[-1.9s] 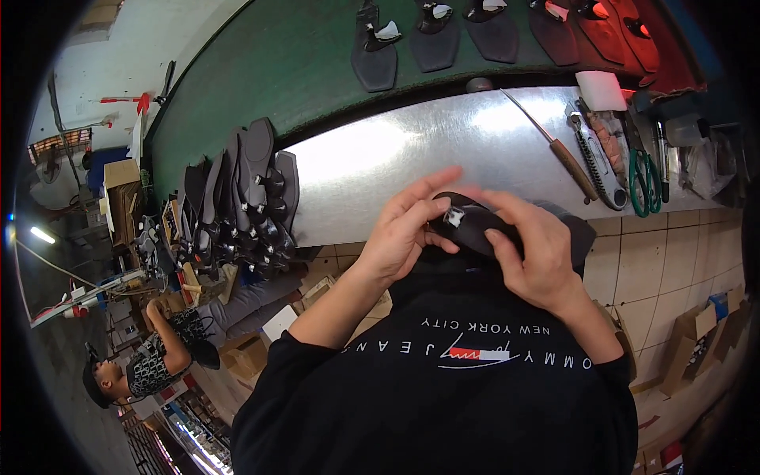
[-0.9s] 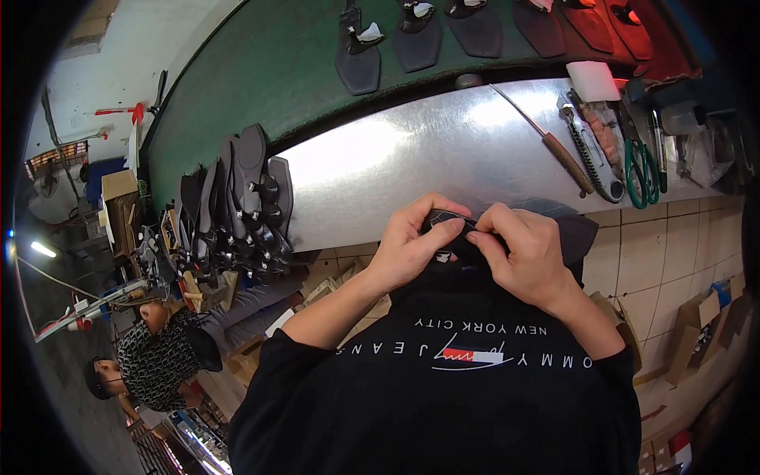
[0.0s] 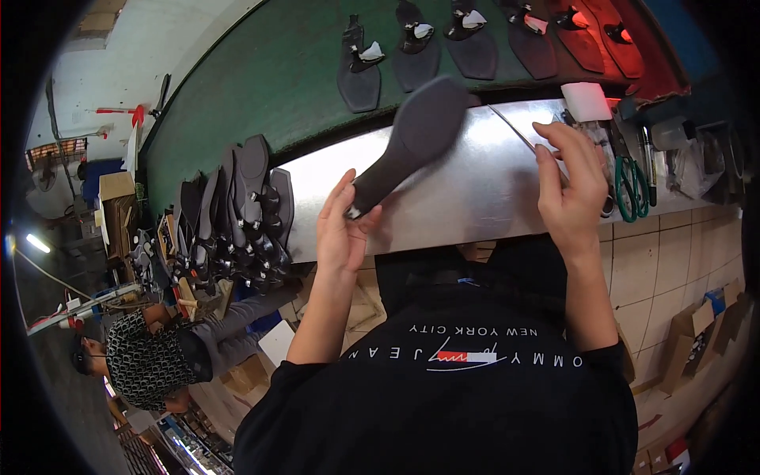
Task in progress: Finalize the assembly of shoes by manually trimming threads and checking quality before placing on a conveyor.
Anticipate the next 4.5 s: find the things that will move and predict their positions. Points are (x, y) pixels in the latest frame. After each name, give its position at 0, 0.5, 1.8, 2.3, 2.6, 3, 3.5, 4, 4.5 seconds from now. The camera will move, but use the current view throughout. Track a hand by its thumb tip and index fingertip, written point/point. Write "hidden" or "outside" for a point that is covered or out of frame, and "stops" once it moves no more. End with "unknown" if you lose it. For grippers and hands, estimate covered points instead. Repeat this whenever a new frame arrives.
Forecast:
wooden-handled awl: (540, 157) (462, 236) (476, 236) (435, 271) (464, 223) (511, 201) (496, 215) (507, 226) (496, 222)
black shoe sole with heel: (410, 145) (452, 149) (504, 163) (491, 122) (407, 120) (437, 177) (450, 178) (446, 171) (451, 169)
left hand: (352, 190)/(356, 176) (407, 186)/(420, 189) (369, 173)/(432, 195) (367, 158)/(426, 175) (400, 162)/(429, 181) (414, 167)/(443, 185) (442, 185)/(457, 202) (447, 183)/(459, 197) (454, 183)/(464, 190)
right hand: (541, 155)/(543, 130) (477, 240)/(466, 199) (479, 233)/(461, 221) (451, 270)/(445, 266) (470, 229)/(468, 225) (480, 213)/(476, 204) (469, 223)/(468, 225) (476, 224)/(472, 227) (471, 229)/(474, 227)

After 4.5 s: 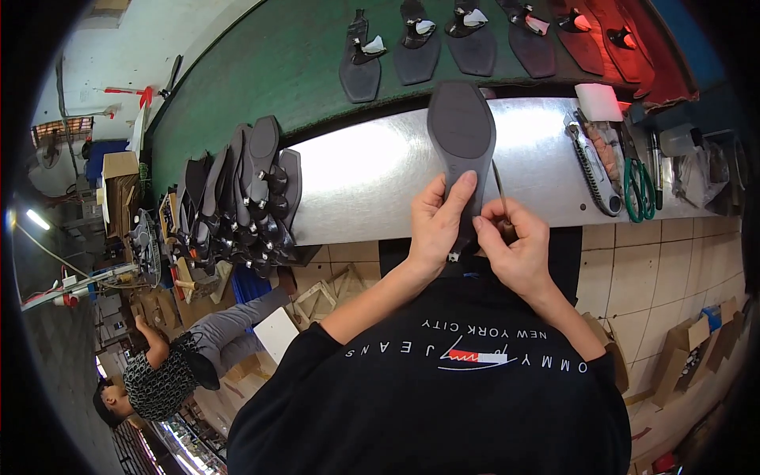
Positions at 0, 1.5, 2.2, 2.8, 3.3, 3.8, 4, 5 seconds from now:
wooden-handled awl: (505, 216) (546, 150) (548, 158) stops
black shoe sole: (360, 69) (360, 69) (559, 186) (504, 225) (499, 230) (490, 233) (488, 236) (491, 230)
glossy black heel: (366, 50) (358, 60) (455, 195) (441, 212) (440, 212) (448, 217) (450, 218) (463, 207)
left hand: (465, 174)/(474, 181) (369, 60)/(353, 56) (451, 209)/(459, 181) (439, 225)/(437, 189) (440, 230)/(440, 193) (442, 233)/(456, 201) (438, 230)/(455, 202) (451, 222)/(469, 190)
right hand: (480, 221)/(483, 220) (550, 152)/(549, 128) (539, 223)/(545, 156) (501, 256)/(502, 204) (499, 255)/(496, 210) (497, 253)/(491, 210) (495, 252)/(491, 209) (489, 247)/(485, 233)

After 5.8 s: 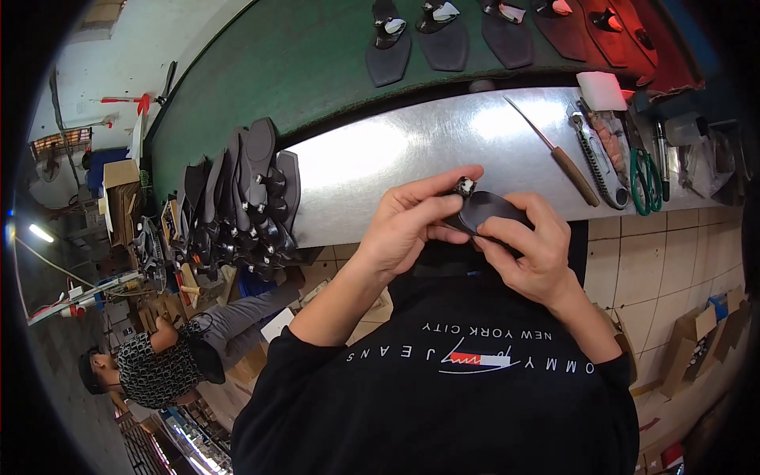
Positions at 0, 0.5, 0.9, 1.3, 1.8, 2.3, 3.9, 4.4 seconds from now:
wooden-handled awl: (556, 151) (556, 151) (556, 151) (556, 151) (556, 151) (464, 228) (446, 229) (452, 218)
black shoe sole: (499, 217) (496, 234) (500, 243) (494, 241) (430, 135) (479, 126) (494, 185) (378, 108)
glossy black heel: (463, 196) (455, 234) (459, 243) (447, 244) (382, 197) (428, 202) (410, 205) (430, 202)
left hand: (453, 203)/(466, 165) (454, 222)/(472, 207) (463, 230)/(473, 225) (454, 228)/(462, 227) (369, 180)/(380, 168) (420, 170)/(438, 174) (335, 179)/(432, 186) (396, 150)/(424, 177)
right hand: (488, 239)/(489, 223) (491, 231)/(504, 226) (488, 239)/(498, 237) (481, 239)/(490, 229) (549, 135)/(548, 115) (476, 229)/(465, 187) (468, 227)/(467, 221) (471, 221)/(474, 219)

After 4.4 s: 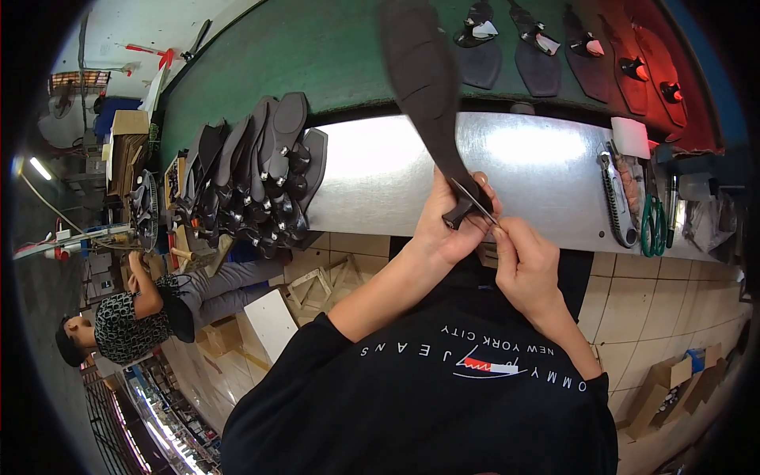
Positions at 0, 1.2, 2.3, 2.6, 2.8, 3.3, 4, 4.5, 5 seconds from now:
wooden-handled awl: (498, 226) (508, 216) (522, 241) (518, 244) (522, 243) (555, 260) (573, 192) (579, 167) (588, 184)
black shoe sole: (432, 107) (518, 158) (444, 140) (427, 151) (434, 148) (404, 117) (168, 178) hidden hidden
glossy black heel: (463, 208) (493, 214) (517, 204) (521, 211) (522, 217) (449, 177) hidden hidden hidden
black shoe sole: (422, 55) (422, 55) (422, 55) (422, 55) (422, 55) (422, 55) (422, 55) (422, 55) (407, 49)
glossy black heel: (427, 38) (427, 38) (427, 38) (427, 38) (427, 38) (427, 38) (427, 38) (407, 39) (397, 39)
left hand: (440, 151)/(463, 183) (488, 182)/(502, 195) (499, 218)/(492, 164) (504, 235)/(495, 174) (505, 238)/(503, 179) (430, 173)/(419, 131) (161, 179)/(152, 176) (414, 41)/(395, 35) (406, 49)/(396, 36)
right hand: (498, 233)/(502, 232) (486, 226)/(490, 188) (528, 238)/(531, 190) (518, 235)/(509, 197) (523, 235)/(508, 204) (559, 205)/(549, 174) (574, 181)/(569, 156) (582, 172)/(582, 147) (586, 179)/(593, 147)

